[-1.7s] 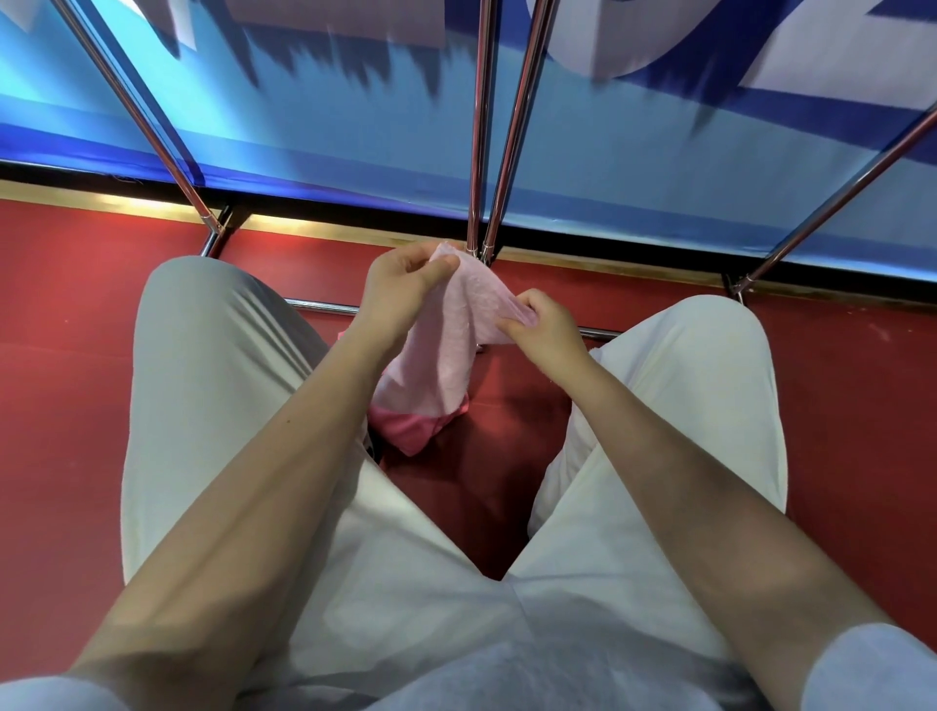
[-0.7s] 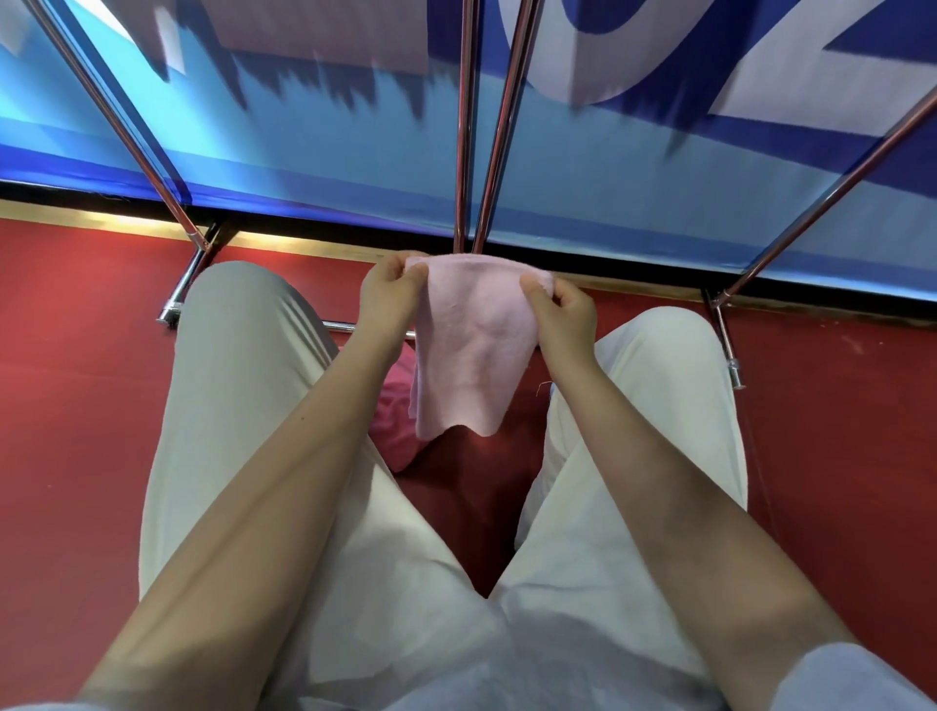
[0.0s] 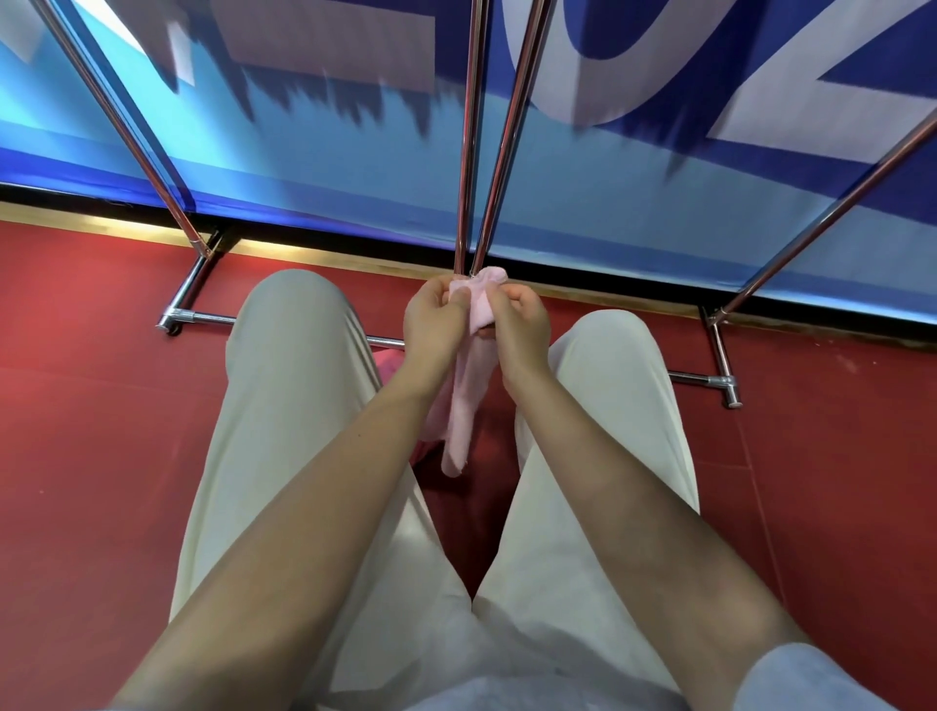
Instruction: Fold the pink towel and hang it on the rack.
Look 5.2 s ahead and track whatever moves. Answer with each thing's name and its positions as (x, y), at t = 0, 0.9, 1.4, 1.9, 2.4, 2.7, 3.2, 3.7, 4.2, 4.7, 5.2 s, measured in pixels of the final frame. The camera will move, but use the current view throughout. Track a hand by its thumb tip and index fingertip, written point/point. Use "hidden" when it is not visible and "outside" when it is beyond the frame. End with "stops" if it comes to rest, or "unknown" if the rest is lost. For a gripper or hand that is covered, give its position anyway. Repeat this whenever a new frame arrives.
light pink towel with orange trim: (467, 374) (491, 391) (488, 363) (449, 323) (429, 321) (430, 336) (447, 346) (487, 272) (717, 37) outside outside
left hand: (462, 294)/(470, 292) (488, 296)/(506, 294) (468, 289)/(483, 283) (414, 247)/(427, 240) (362, 244)/(374, 236) (344, 259)/(350, 255) (366, 268)/(371, 264) (392, 204)/(388, 195) outside outside outside
right hand: (491, 288)/(485, 299) (505, 302)/(507, 305) (508, 297)/(499, 291) (438, 358)/(444, 348) (442, 371)/(429, 362) (462, 358)/(456, 360) (485, 352)/(510, 369) (538, 258)/(546, 285) outside outside outside

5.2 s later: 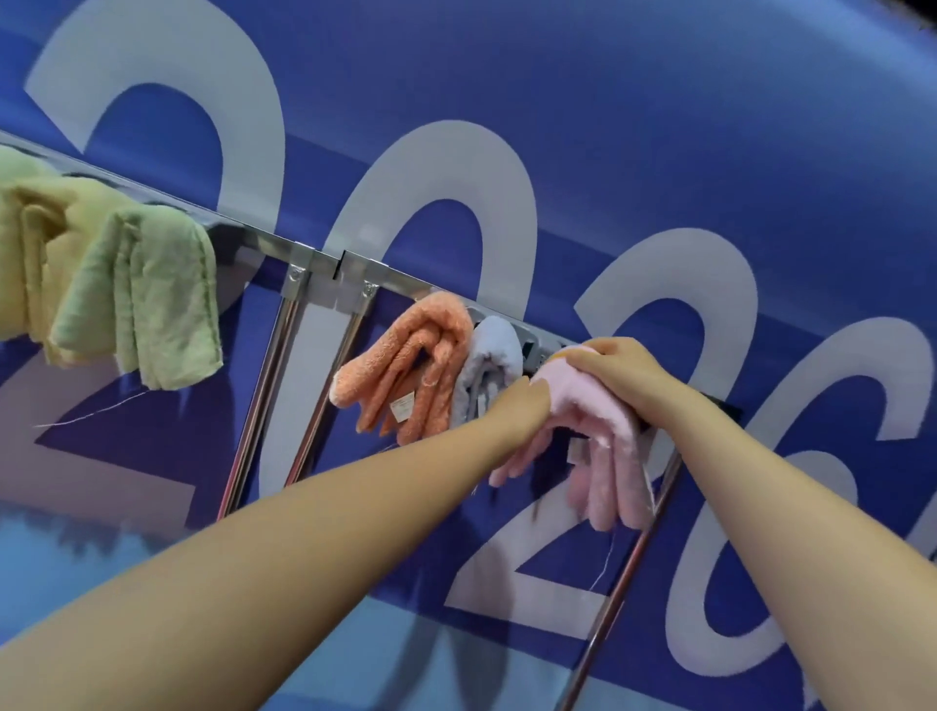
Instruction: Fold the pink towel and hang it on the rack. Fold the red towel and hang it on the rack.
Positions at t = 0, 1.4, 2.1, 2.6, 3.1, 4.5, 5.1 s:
light pink towel with orange trim: (593, 425) (561, 410) (550, 408) (555, 420) (555, 420) hidden hidden
left hand: (542, 395)/(541, 406) (543, 362)/(554, 342) (521, 394)/(524, 406) (371, 433)/(396, 447) outside outside outside
right hand: (569, 354)/(558, 365) (571, 357)/(560, 344) (574, 384)/(555, 379) (431, 456)/(414, 455) outside outside outside

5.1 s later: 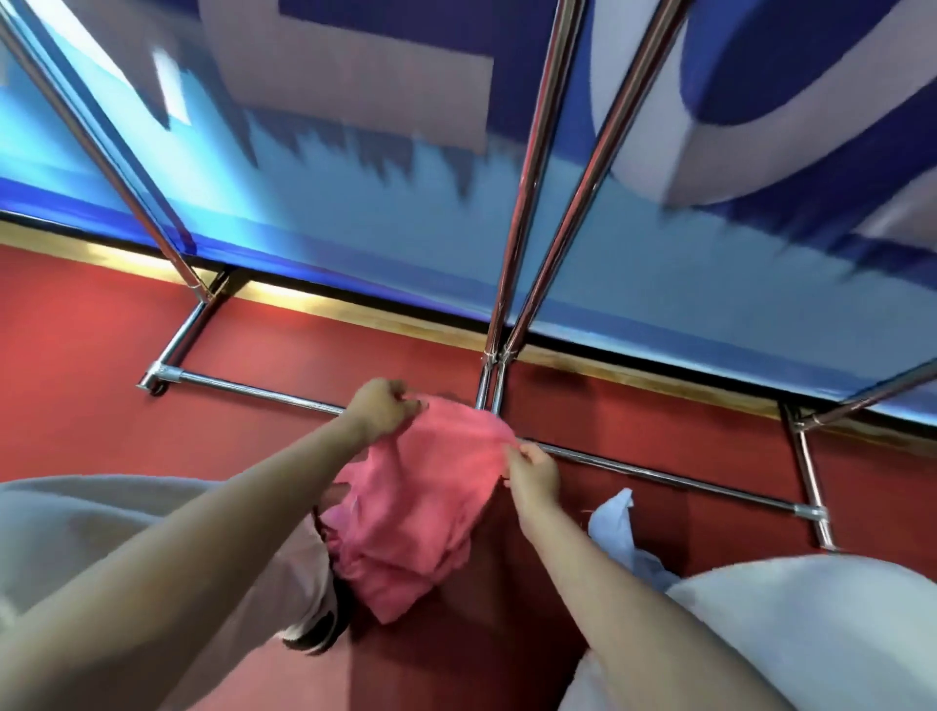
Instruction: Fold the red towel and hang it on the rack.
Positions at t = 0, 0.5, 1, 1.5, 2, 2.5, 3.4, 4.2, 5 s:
coral red towel: (427, 491) outside outside outside (444, 660) outside outside (498, 692) (485, 662)
left hand: (423, 405)/(409, 416) (499, 488)/(534, 518) (508, 561)/(499, 590) (464, 495)/(484, 498) (297, 413)/(322, 405) (341, 451)/(337, 459) (519, 546)/(539, 516) (393, 437)/(415, 460) (321, 422)/(347, 442)
right hand: (499, 447)/(500, 464) (526, 531)/(536, 469) (553, 571)/(546, 593) (518, 589)/(522, 611) (543, 613)/(577, 657) (569, 593)/(566, 612) (583, 580)/(575, 593) (547, 578)/(545, 588) (575, 573)/(569, 577)

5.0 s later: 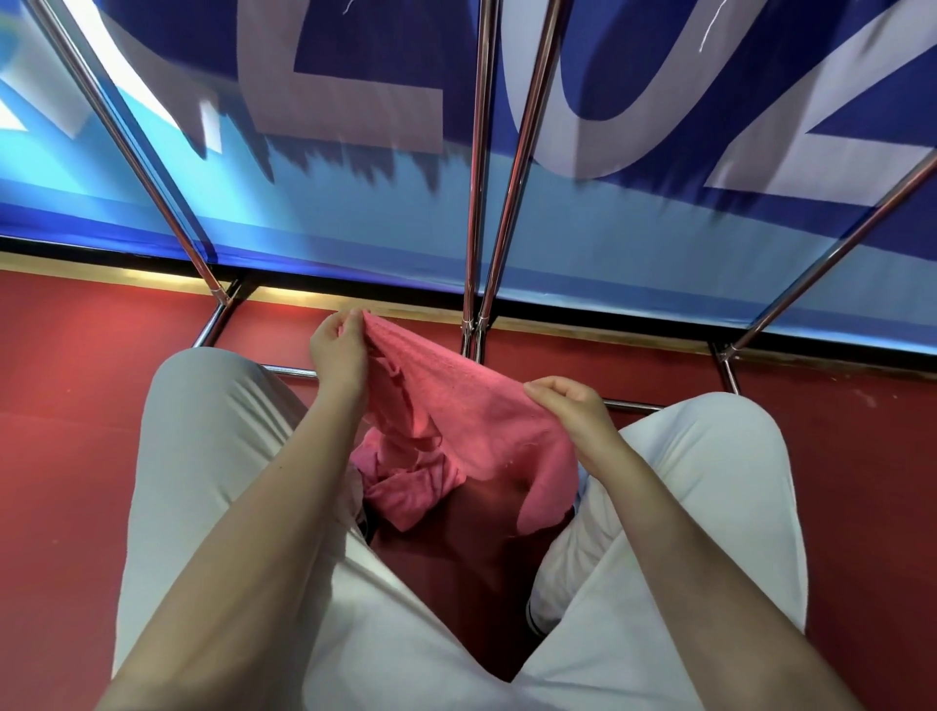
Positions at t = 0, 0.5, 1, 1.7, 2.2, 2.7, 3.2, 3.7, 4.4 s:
coral red towel: (468, 415) (478, 463) (510, 464) (492, 440) (452, 408) (467, 404) (480, 461) (481, 442) (479, 443)
left hand: (355, 314)/(373, 320) (461, 370)/(465, 366) (515, 402)/(518, 411) (473, 360)/(483, 362) (382, 303)/(394, 305) (393, 320)/(402, 327) (425, 334)/(419, 332) (461, 343)/(459, 337) (462, 334)/(461, 330)
right hand: (523, 388)/(520, 393) (512, 397)/(512, 403) (536, 381)/(531, 382) (517, 393)/(513, 396) (527, 390)/(519, 395) (560, 369)/(552, 377) (507, 392)/(504, 370) (499, 383)/(488, 372) (475, 377)/(475, 374)

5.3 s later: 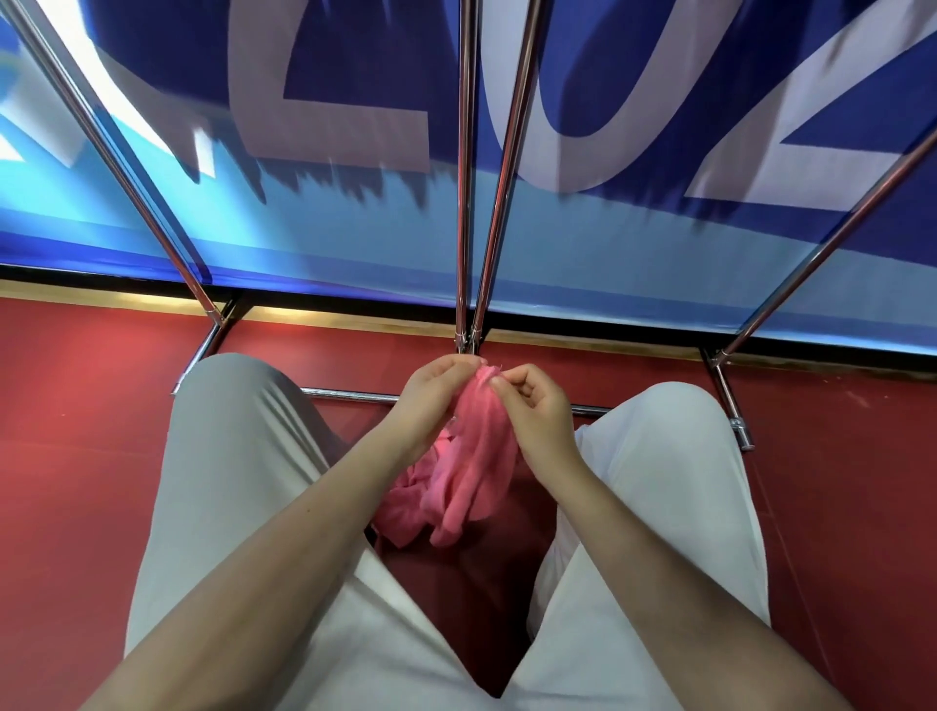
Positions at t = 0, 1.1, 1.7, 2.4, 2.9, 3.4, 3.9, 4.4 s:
coral red towel: (476, 452) (481, 434) (489, 421) (476, 445) (480, 446) (483, 451) (449, 427) (409, 435)
left hand: (479, 365)/(492, 370) (425, 353)/(439, 347) (428, 342)/(442, 341) (473, 373)/(481, 370) (466, 371)/(478, 360) (476, 367)/(486, 365) (405, 321)/(425, 336) (289, 319)/(314, 331)
right hand: (493, 382)/(494, 390) (537, 377)/(530, 377) (536, 368)/(528, 363) (486, 371)/(481, 376) (485, 363)/(482, 367) (486, 363)/(482, 366) (472, 383)/(478, 376) (488, 416)/(486, 433)

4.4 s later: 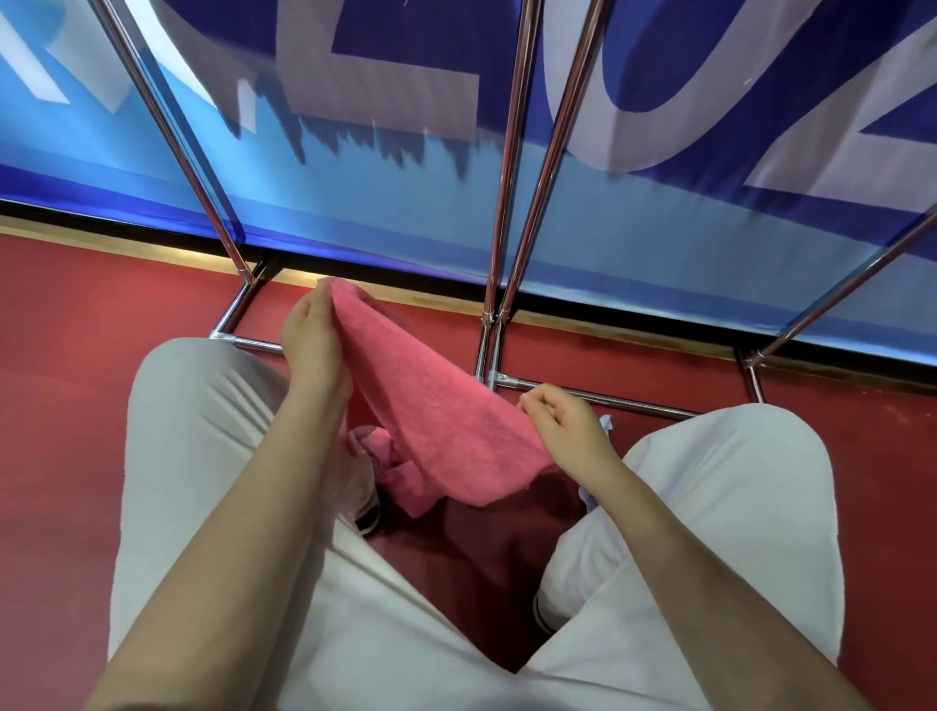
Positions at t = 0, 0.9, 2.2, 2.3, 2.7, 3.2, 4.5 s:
coral red towel: (439, 410) (455, 394) (500, 401) (504, 397) (503, 379) (488, 408) (494, 416)
left hand: (328, 282)/(352, 296) (350, 289)/(363, 289) (349, 307)/(349, 304) (352, 309)/(352, 305) (345, 320)/(352, 314) (384, 355)/(386, 358) (475, 358)/(492, 356)
right hand: (521, 398)/(517, 416) (589, 399)/(583, 400) (644, 344)/(642, 343) (647, 337)/(647, 337) (633, 339)/(627, 346) (604, 370)/(596, 378) (519, 356)/(502, 355)

